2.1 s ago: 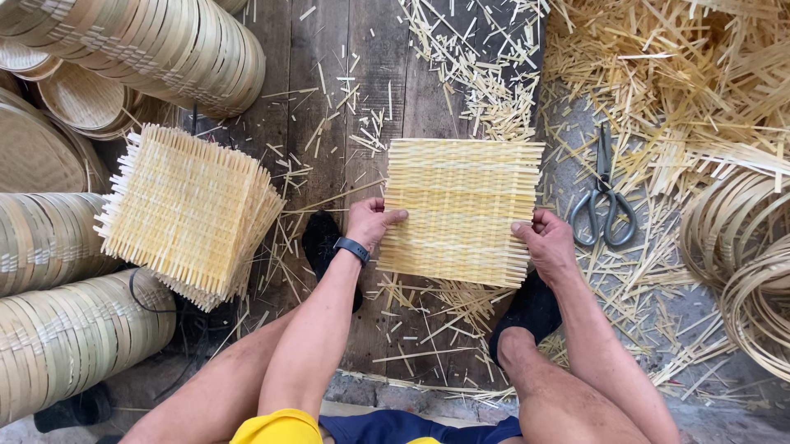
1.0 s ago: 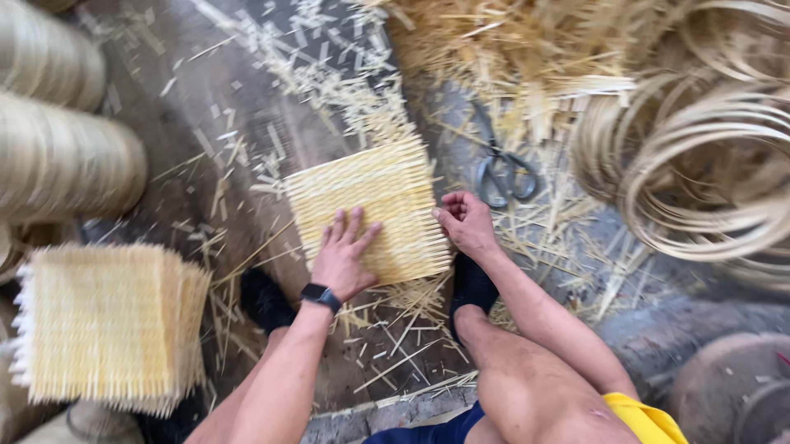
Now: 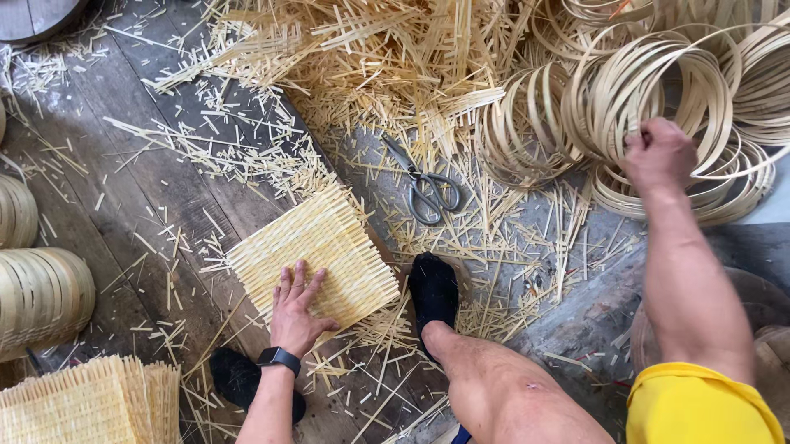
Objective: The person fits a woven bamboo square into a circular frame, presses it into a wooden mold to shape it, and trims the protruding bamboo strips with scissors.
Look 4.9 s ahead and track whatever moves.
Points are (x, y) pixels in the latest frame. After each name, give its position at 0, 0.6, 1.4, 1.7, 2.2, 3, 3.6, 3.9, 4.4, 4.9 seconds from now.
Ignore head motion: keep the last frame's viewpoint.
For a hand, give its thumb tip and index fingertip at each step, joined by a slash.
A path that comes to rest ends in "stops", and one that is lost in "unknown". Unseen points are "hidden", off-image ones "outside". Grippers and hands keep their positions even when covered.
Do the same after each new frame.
circular bamboo hoop: (691, 105) (573, 104) (337, 268) (315, 234) (320, 289) (371, 336) (333, 294) (315, 287) (310, 272) (309, 260)
left hand: (339, 328)/(324, 268) (347, 288)/(309, 253) (244, 275)/(259, 295) (352, 303)/(348, 300) (249, 294)/(254, 272) (253, 264)/(301, 303) (245, 272)/(257, 289) (217, 277)/(231, 307) (216, 285)/(240, 299) (256, 285)/(252, 282)
right hand: (630, 137)/(634, 139) (613, 140)/(600, 156) (385, 193)/(406, 222) (381, 196)/(361, 208) (359, 233)/(368, 197) (299, 295)/(299, 291) (366, 208)/(383, 236) (362, 212)/(374, 246) (360, 203)/(367, 228) (353, 230)/(356, 216)

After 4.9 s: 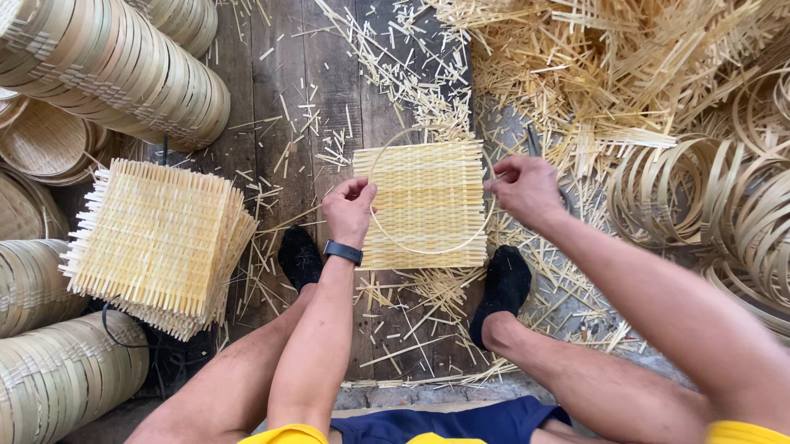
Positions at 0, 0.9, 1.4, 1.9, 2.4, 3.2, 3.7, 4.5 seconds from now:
woven bamboo square: (420, 205) (420, 205) (420, 205) (420, 205) (417, 202) (426, 179) (416, 204) (426, 188)
circular bamboo hoop: (431, 190) (418, 204) (420, 204) (419, 204) (419, 215) (428, 211) (418, 222) (420, 193)
left hand: (372, 186)/(369, 182) (369, 206)/(362, 195) (370, 206)/(366, 197) (370, 206)/(366, 199) (371, 214)/(367, 207) (414, 160)/(415, 156) (410, 161)/(408, 170) (405, 221)/(427, 206)
right hand: (489, 184)/(495, 174) (467, 197)/(472, 190) (467, 196)/(474, 188) (467, 195)/(473, 187) (454, 205)/(467, 181) (401, 241)/(400, 204) (426, 165)/(432, 180) (573, 214)/(579, 225)

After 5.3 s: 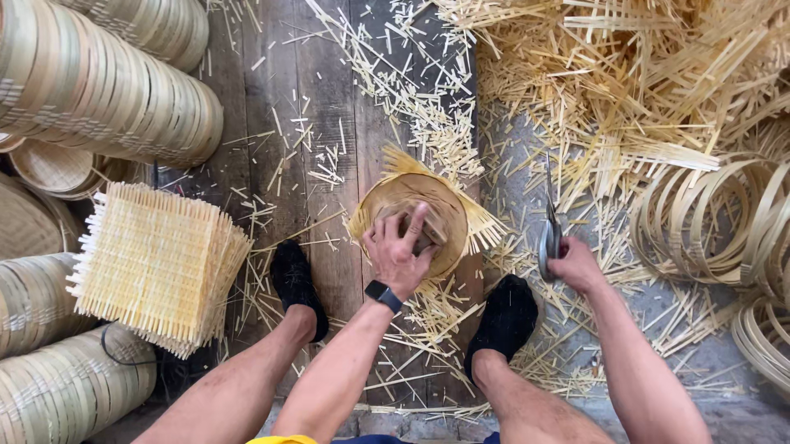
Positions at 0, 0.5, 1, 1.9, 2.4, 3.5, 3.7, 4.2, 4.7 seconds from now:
woven bamboo square: (417, 222) (428, 231) (434, 236) (435, 244) (431, 236) (431, 236) (431, 236) (431, 236) (438, 238)
circular bamboo hoop: (413, 226) (426, 235) (434, 238) (434, 246) (431, 236) (431, 236) (431, 236) (431, 236) (438, 238)
round wooden mold: (415, 224) (426, 234) (434, 237) (438, 246) (436, 236) (436, 236) (436, 236) (436, 236) (446, 234)
metal scissors: (551, 228) (500, 233) (501, 221) (499, 220) (532, 218) (521, 232) (519, 231) (539, 219) (500, 219)
left hand: (434, 252)/(423, 209) (463, 246)/(427, 201) (461, 259)/(449, 206) (439, 280)/(466, 239) (426, 208)/(422, 180) (410, 183)/(411, 180) (410, 172)/(408, 157) (481, 190)/(478, 180) (463, 261)/(459, 206)
right hand: (539, 262)/(551, 250) (500, 253)/(528, 233) (516, 237)/(536, 226) (522, 226)/(537, 223) (530, 241)/(562, 229) (515, 252)/(537, 251) (513, 252)/(538, 244) (531, 241)/(564, 234) (505, 241)/(535, 225)

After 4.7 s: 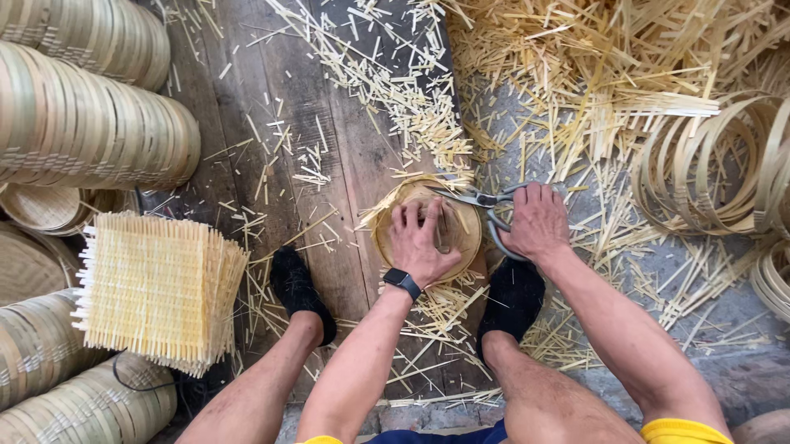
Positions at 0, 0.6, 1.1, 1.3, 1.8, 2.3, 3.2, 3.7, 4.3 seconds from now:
metal scissors: (488, 202) (495, 204) (489, 199) (506, 214) (488, 207) (487, 206) (490, 206) (493, 203) (496, 203)
left hand: (453, 253)/(439, 198) (442, 269)/(452, 212) (435, 277)/(460, 223) (454, 240)/(417, 202) (450, 235)/(405, 200) (454, 256)/(425, 205) (445, 270)/(449, 216) (450, 259)/(422, 201) (456, 257)/(448, 211)
right hand: (496, 225)/(525, 203) (524, 208)/(534, 202) (511, 210)/(528, 192) (517, 229)/(524, 222) (505, 219)/(525, 209) (518, 217)/(526, 208) (512, 213)/(529, 203) (517, 209)/(535, 202) (521, 210)/(537, 197)

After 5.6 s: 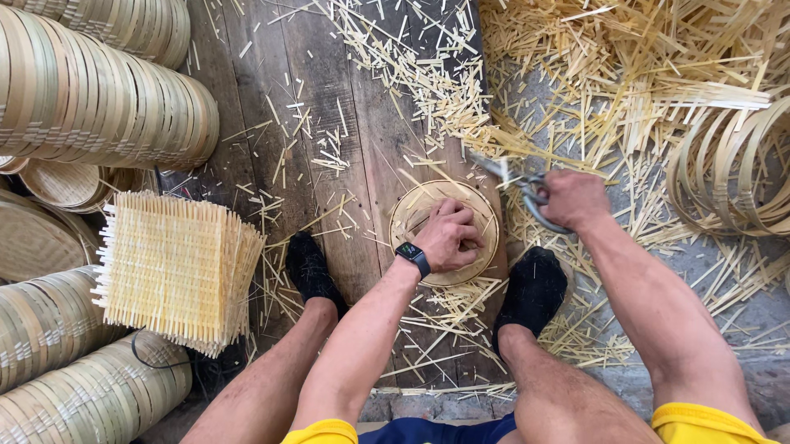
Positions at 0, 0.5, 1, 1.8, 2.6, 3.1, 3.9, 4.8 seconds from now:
woven bamboo square: (444, 233) (448, 234) (453, 231) (449, 238) (428, 194) (458, 191) outside outside
circular bamboo hoop: (444, 233) (448, 234) (453, 231) (449, 238) (428, 194) (458, 191) outside outside
round wooden mold: (443, 233) (446, 239) (450, 237) (447, 234) (445, 204) (473, 209) (503, 228) (436, 202)
metal scissors: (523, 183) (595, 165) stops
left hand: (474, 253)/(479, 243) (453, 185)/(444, 180) (463, 182)/(455, 179) (402, 222)/(398, 218) (401, 233)/(402, 222) (428, 207)/(433, 184) (324, 169)/(339, 169) (234, 268)/(159, 239)
right hand: (541, 197)/(560, 200) (499, 222)/(507, 212) (492, 220)/(503, 220) (495, 236)/(503, 230) (476, 227)/(508, 190) (471, 235)/(496, 187) (522, 251)/(521, 203) (489, 221)/(481, 223)

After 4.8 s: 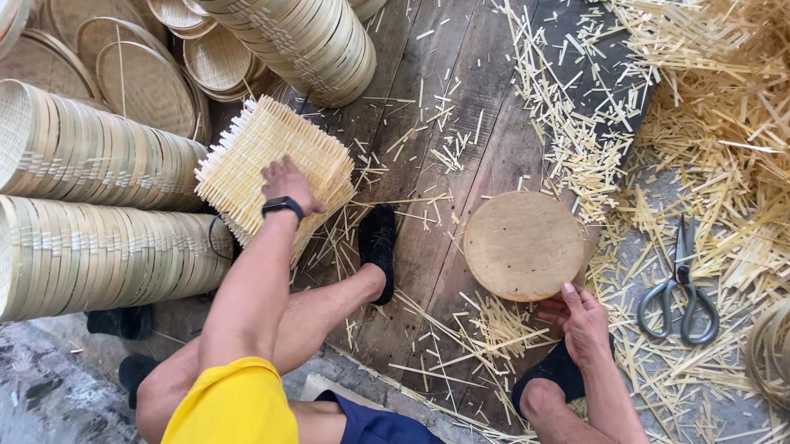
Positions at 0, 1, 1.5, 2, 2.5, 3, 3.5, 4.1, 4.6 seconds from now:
woven bamboo square: (272, 173) (542, 248) (531, 253) (535, 250) (548, 246) stops
circular bamboo hoop: hidden hidden hidden hidden hidden outside outside outside (693, 368)
left hand: (325, 206)/(283, 149) (505, 313)/(527, 299) (469, 244)/(463, 235) (498, 305)/(542, 254) (503, 300)/(545, 259) (503, 300)/(548, 255) (500, 299)/(544, 253) (567, 296)/(583, 238) (622, 251)/(636, 258)
right hand: (567, 286)/(555, 285) (591, 281)/(585, 276) (574, 285)/(582, 281) (575, 284)/(584, 281) (719, 321)/(734, 321) outside outside outside (719, 319)/(766, 297)

